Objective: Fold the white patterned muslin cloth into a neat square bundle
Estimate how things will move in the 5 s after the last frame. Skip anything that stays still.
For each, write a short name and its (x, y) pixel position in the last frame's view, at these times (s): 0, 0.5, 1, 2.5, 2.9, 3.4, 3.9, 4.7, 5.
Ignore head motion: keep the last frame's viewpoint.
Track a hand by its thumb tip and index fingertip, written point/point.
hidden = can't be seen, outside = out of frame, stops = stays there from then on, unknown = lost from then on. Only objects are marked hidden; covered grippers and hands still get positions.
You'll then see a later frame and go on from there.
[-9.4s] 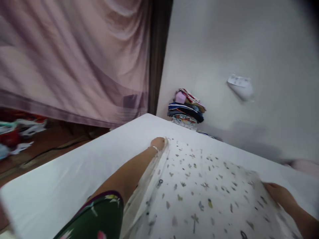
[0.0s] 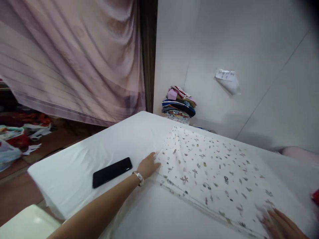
white patterned muslin cloth: (212, 176) (215, 174) (209, 180) (207, 185) (207, 185) (200, 184) (203, 179) (209, 174) (212, 176)
left hand: (159, 163)/(155, 154) (155, 165)/(154, 156) (156, 176)/(153, 174) (154, 178)/(152, 179) (153, 182)/(153, 176) (154, 180)/(154, 173) (153, 178)/(153, 172) (147, 184)/(153, 172) (146, 185)/(153, 174)

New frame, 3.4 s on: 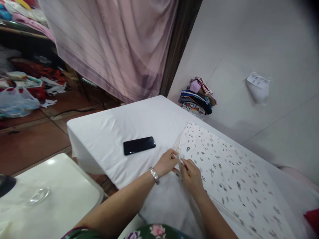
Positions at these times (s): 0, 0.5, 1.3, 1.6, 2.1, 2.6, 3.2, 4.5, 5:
white patterned muslin cloth: (227, 176) (229, 173) (225, 170) (230, 172) (226, 169) (216, 167) (220, 169) (234, 182) (234, 182)
left hand: (178, 161)/(178, 155) (177, 160)/(177, 154) (169, 163)/(174, 155) (168, 164)/(174, 156) (167, 164)/(174, 157) (169, 161)/(174, 157) (169, 162)/(176, 154) (178, 168)/(180, 173) (175, 168)/(179, 172)
right hand: (184, 165)/(180, 161) (181, 169)/(175, 164) (224, 179)/(225, 172) (192, 151)/(191, 145) (197, 146)/(196, 141) (256, 188)/(254, 183) (250, 185)/(249, 181) (180, 168)/(179, 164) (177, 172)/(176, 168)

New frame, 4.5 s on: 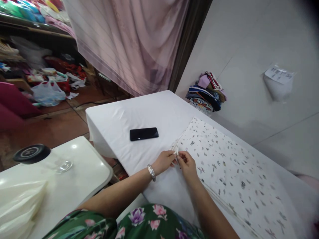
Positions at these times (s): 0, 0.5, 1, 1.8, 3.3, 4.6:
left hand: (176, 156)/(178, 161) (174, 157)/(177, 161) (172, 155)/(169, 156) (171, 154)/(172, 150) (173, 155)/(169, 151) (171, 153)/(172, 145)
right hand: (179, 157)/(178, 154) (175, 159)/(175, 157) (187, 154)/(187, 154) (198, 153)/(199, 153) (198, 150)/(198, 147) (176, 157)/(173, 151)

